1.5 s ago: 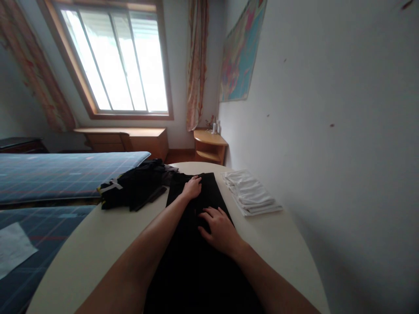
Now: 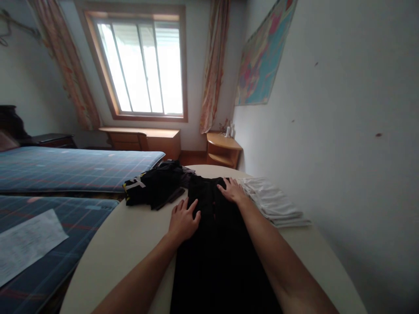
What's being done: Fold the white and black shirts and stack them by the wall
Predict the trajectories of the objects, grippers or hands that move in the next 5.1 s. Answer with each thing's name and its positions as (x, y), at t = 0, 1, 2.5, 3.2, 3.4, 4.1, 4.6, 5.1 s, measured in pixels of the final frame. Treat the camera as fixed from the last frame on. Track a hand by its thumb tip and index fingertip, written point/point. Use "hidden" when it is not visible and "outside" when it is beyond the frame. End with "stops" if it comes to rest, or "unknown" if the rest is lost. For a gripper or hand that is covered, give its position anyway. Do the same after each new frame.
plain black shirt: (215, 235) (215, 235) (226, 253) (227, 265) (227, 263) (229, 294) (226, 237) (224, 234)
left hand: (199, 212)/(197, 200) (191, 206)/(192, 196) (204, 275)/(211, 248) outside outside outside (196, 209)/(202, 197) (197, 295)/(207, 281)
right hand: (218, 186)/(225, 179) (205, 201)/(208, 193) outside outside outside outside (262, 221)/(251, 204) (248, 306)/(236, 282)

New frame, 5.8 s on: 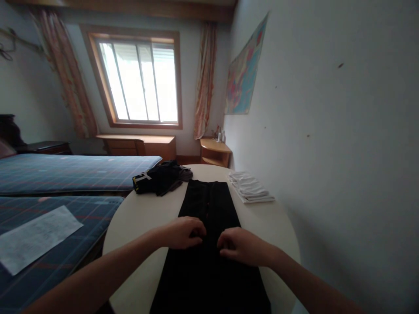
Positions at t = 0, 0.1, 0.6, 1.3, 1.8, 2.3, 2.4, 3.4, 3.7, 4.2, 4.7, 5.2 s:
plain black shirt: (209, 240) (210, 239) (210, 236) (208, 203) (207, 204) (208, 235) (206, 232) (210, 218) (209, 226) (210, 226) (208, 230) (208, 230)
left hand: (198, 243)/(205, 236) (196, 233)/(202, 224) (196, 236)/(199, 229) (198, 182)/(201, 175) (196, 209)/(199, 200) (198, 210)/(200, 203) (197, 214)/(198, 205) (192, 187)/(194, 182) (188, 197)/(191, 191) (203, 212)/(203, 202) (191, 204)/(191, 196) (190, 203)/(192, 196)
right hand: (224, 255)/(219, 250) (226, 241)/(223, 232) (228, 239)/(227, 232) (222, 182)/(220, 177) (211, 258)/(205, 240) (221, 304)/(211, 308) (215, 286)/(213, 282) (226, 188)/(225, 186) (225, 198)/(223, 194) (213, 209)/(213, 198) (213, 214)/(211, 203) (182, 302)/(161, 281)

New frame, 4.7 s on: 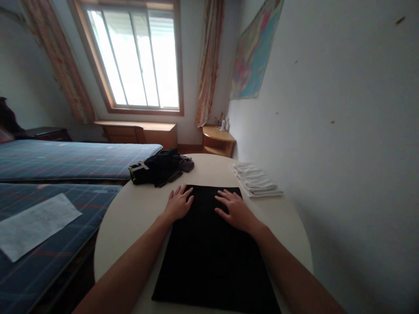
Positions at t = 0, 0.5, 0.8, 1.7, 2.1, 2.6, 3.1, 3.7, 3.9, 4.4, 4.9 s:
plain black shirt: (211, 244) (211, 244) (211, 244) (211, 237) (212, 240) (212, 238) (214, 222) (217, 222) (218, 237) (215, 241) (215, 242)
left hand: (192, 197)/(192, 188) (191, 196)/(193, 188) (191, 196)/(192, 188) (188, 193)/(186, 184) (187, 193)/(189, 186) (185, 193)/(186, 191) (189, 178)/(189, 174) (184, 186)/(183, 183) (178, 221)/(177, 211) (167, 266)/(174, 249) (206, 220)/(212, 204)
right hand: (215, 210)/(214, 198) (179, 313)/(155, 290) outside/(164, 297) (232, 196)/(231, 190) (232, 196)/(239, 190) (234, 196)/(237, 191) (234, 179)/(237, 174) (249, 194)/(247, 187) (257, 226)/(256, 215) (267, 274)/(256, 259) (210, 220)/(212, 202)

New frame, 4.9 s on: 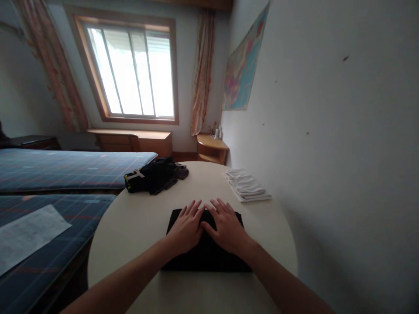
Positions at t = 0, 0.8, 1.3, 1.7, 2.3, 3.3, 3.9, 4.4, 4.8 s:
plain black shirt: (206, 242) (202, 241) (203, 234) (203, 233) (215, 229) (247, 179) stops
left hand: (200, 224)/(205, 209) (197, 220)/(192, 209) (189, 202)/(189, 201) (190, 204)/(193, 199) (190, 199)/(191, 193) (189, 208)/(189, 200) (189, 209)/(189, 201) (170, 189)/(167, 181) (155, 181)/(151, 175)
right hand: (203, 224)/(205, 207) (205, 230)/(212, 210) (210, 225)/(219, 206) (210, 222)/(219, 208) (210, 213)/(208, 205) (248, 172)/(251, 167) (228, 182)/(231, 176) (210, 204)/(212, 196) (210, 204)/(213, 196)

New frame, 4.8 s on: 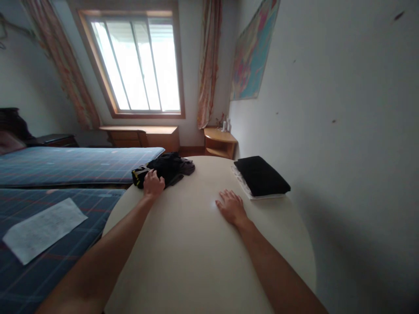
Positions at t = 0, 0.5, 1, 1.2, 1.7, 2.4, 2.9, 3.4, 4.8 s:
black T-shirt with yellow and white print: (149, 174) (178, 181) (182, 188) (191, 204) (192, 205) (190, 206) (193, 211) (200, 210) (196, 200)
left hand: (161, 177)/(156, 171) (198, 199)/(207, 192) (198, 210)/(203, 200) (205, 206)/(207, 205) (187, 192)/(183, 179) (181, 188)/(182, 186) (191, 204)/(185, 186) (183, 189)/(178, 177) (172, 185)/(169, 180)
right hand: (217, 201)/(220, 193) (221, 199)/(220, 193) (218, 203)/(216, 202) (228, 193)/(229, 194) (219, 205)/(215, 202) (218, 208)/(216, 203) (223, 216)/(219, 199) (238, 190)/(247, 174) (237, 190)/(236, 190)

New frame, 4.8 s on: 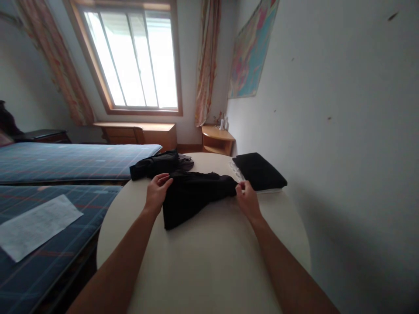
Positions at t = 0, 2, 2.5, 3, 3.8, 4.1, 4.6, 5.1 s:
black T-shirt with yellow and white print: (196, 194) (205, 192) (207, 191) (210, 190) (209, 187) (209, 185) (211, 189) (209, 191)
left hand: (173, 179)/(169, 174) (180, 197)/(162, 177) (171, 183)/(160, 174) unknown
right hand: (237, 184)/(236, 184) (238, 192)/(242, 172) (246, 184)/(251, 173) (220, 209)/(219, 205) (229, 211)/(226, 206) (236, 197)/(230, 193) (261, 181)/(260, 175) (240, 188)/(234, 181)

